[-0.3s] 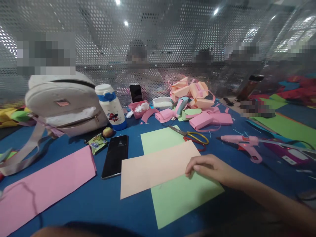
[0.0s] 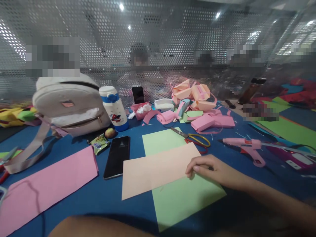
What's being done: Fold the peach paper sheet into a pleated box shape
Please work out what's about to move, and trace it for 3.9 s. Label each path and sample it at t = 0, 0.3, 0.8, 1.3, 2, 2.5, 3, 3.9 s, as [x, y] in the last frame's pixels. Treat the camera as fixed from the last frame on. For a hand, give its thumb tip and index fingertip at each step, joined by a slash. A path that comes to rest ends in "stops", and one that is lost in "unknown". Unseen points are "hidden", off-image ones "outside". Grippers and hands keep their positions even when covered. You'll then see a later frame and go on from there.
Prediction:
peach paper sheet: [160, 169] [160, 169] [163, 166] [170, 171] [166, 179] [163, 174] [171, 170] [166, 159]
right hand: [190, 168]/[186, 176] [189, 169]/[185, 177] [192, 170]/[182, 165] [186, 161]/[186, 160] [182, 197]/[162, 190] [170, 161]/[161, 166] [165, 175]/[168, 168] [186, 149]/[200, 161]

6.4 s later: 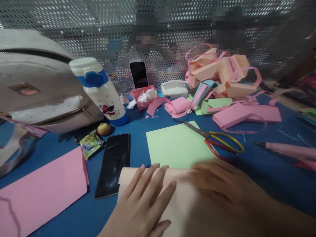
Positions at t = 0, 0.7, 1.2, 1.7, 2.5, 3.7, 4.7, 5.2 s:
peach paper sheet: [182, 207] [188, 211] [186, 207] [187, 202] [186, 210] stops
left hand: [169, 217]/[176, 184] [172, 226]/[181, 188] outside/[180, 187] [174, 236]/[180, 188] [175, 226]/[179, 193] [174, 226]/[178, 192] [169, 220]/[176, 192] outside/[168, 195]
right hand: [205, 188]/[187, 176] [202, 206]/[184, 174] [203, 211]/[184, 177] [202, 208]/[184, 176] [199, 204]/[182, 181] stops

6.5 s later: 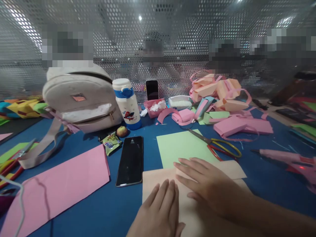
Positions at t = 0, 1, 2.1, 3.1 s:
left hand: [183, 220]/[178, 189] [182, 213]/[177, 189] [181, 216]/[177, 189] [179, 211]/[177, 187]
right hand: [185, 192]/[176, 178] [182, 180]/[169, 175] [164, 180]/[154, 172] [154, 181]/[142, 174]

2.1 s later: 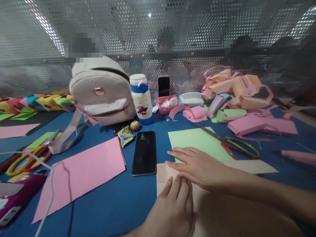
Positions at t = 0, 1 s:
right hand: [178, 172]/[167, 164] [168, 172]/[156, 165]

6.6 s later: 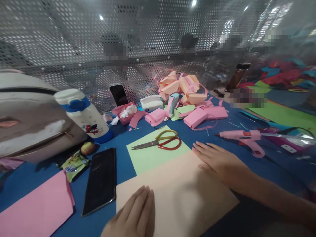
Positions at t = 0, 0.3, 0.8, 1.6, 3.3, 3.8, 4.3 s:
peach paper sheet: [175, 194] [173, 205] [175, 207] [174, 206] [168, 207] [173, 197] [183, 198]
left hand: [144, 207]/[153, 192] [140, 186]/[142, 179] [136, 197]/[135, 193] [130, 198]/[136, 198] unknown
right hand: [198, 162]/[192, 150] [185, 167]/[181, 157] [189, 170]/[190, 167] [197, 163]/[193, 170] [173, 235]/[159, 179] [206, 194]/[201, 160] [214, 185]/[205, 156]

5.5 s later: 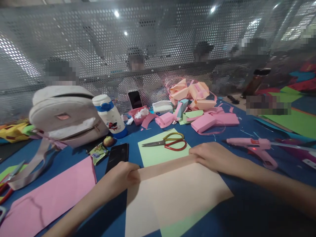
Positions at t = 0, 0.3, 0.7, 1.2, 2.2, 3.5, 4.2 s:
peach paper sheet: [173, 191] [171, 182] [177, 188] [174, 166] [169, 186] [182, 185] [174, 184]
left hand: [133, 178]/[132, 182] [133, 173]/[132, 174] [142, 159]/[137, 154] [138, 158]/[145, 150] [160, 173]/[173, 161] [166, 184]/[170, 187] [164, 157]/[168, 167]
right hand: [196, 155]/[196, 160] [199, 151]/[194, 153] [183, 159]/[189, 162] [179, 152]/[181, 150] outside [207, 180]/[196, 181] [193, 180]/[178, 154]

